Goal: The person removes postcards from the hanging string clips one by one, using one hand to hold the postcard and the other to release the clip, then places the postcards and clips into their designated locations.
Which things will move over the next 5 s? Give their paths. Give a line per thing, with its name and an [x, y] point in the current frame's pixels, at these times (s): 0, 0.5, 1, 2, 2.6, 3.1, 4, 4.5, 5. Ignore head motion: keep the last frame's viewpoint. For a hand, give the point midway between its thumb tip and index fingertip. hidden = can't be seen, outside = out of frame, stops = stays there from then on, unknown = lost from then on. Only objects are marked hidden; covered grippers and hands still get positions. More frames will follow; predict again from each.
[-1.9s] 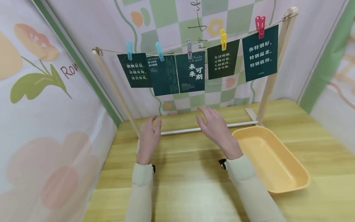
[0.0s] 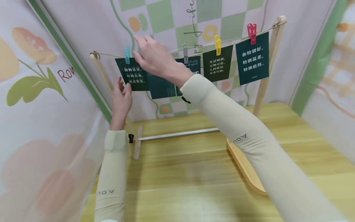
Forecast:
green postcard with three lines of white text: [133, 75] [133, 75] [133, 76] [137, 81] [132, 80] [128, 82] [127, 94] [132, 108] [146, 123]
light blue clothespin: [127, 55] [127, 55] [127, 55] [131, 63] [127, 54] [128, 43] [140, 45] [158, 63] [176, 82]
left hand: [132, 79] [130, 77] [135, 81] [137, 85] [131, 84] [128, 87] [128, 105] [134, 119] [146, 134]
right hand: [141, 45] [137, 39] [138, 49] [133, 54] [131, 47] [134, 36] [147, 39] [163, 60] [182, 82]

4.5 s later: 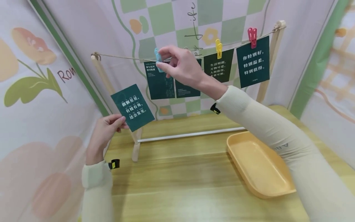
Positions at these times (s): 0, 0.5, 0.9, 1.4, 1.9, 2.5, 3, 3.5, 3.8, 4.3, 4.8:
green postcard with three lines of white text: [133, 108] [146, 124] [155, 137] [164, 153] [167, 169] [166, 180] [165, 184] stops
light blue clothespin: [160, 64] [177, 83] [196, 97] [218, 116] [235, 137] [244, 145] [243, 147] [247, 149] stops
left hand: [134, 119] [145, 134] [153, 147] [160, 160] [163, 175] [162, 183] [162, 188] [162, 188] [161, 182] [160, 158] [150, 129]
right hand: [164, 61] [182, 83] [201, 100] [222, 118] [243, 142] [249, 148] [251, 150] [249, 144] [248, 130] [241, 111] [214, 86]

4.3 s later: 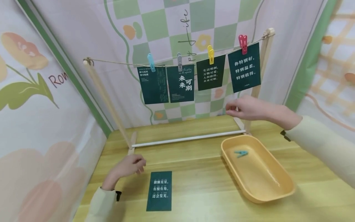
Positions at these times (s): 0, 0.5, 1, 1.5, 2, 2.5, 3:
left hand: [153, 163] [144, 133] [147, 108] [149, 97] [150, 91] [154, 94] [154, 95]
right hand: [234, 115] [206, 90] [177, 62] [165, 56] [160, 52] [154, 59] [152, 60]

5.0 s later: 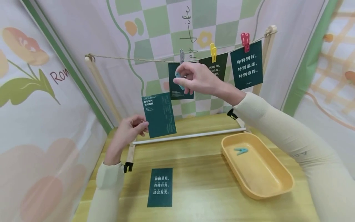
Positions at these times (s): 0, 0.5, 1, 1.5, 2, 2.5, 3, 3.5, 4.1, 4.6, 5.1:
green postcard with faint large characters: [159, 115] [158, 130] [159, 151] [157, 168] [158, 181] [159, 186] [161, 188] stops
light blue clothespin: [179, 80] [197, 96] [219, 119] [232, 140] [241, 153] [242, 155] [243, 156] [249, 158] stops
left hand: [156, 123] [154, 138] [154, 158] [152, 173] [154, 185] [156, 188] [156, 190] [155, 171] [159, 144] [163, 126] [165, 104]
right hand: [182, 78] [202, 99] [224, 125] [237, 146] [248, 157] [252, 159] [252, 159] [237, 128] [226, 91] [211, 71] [195, 56]

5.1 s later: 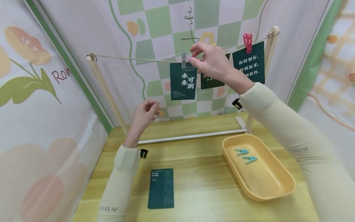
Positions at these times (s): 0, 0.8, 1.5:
left hand: [167, 104] [178, 91] [181, 93]
right hand: [197, 56] [189, 51] [189, 53]

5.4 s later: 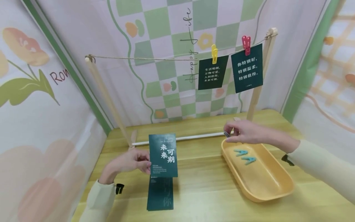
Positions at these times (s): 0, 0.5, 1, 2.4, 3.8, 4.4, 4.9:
green postcard with four large white characters: [163, 155] [161, 169] [158, 183] [161, 190] stops
gray clothespin: [227, 134] [237, 152] [241, 158] hidden [251, 168] stops
left hand: [158, 166] [156, 179] [154, 192] [156, 197] [168, 134] [186, 110] [193, 96]
right hand: [233, 138] [243, 156] [248, 163] [255, 167] [229, 91] [230, 59] [228, 46]

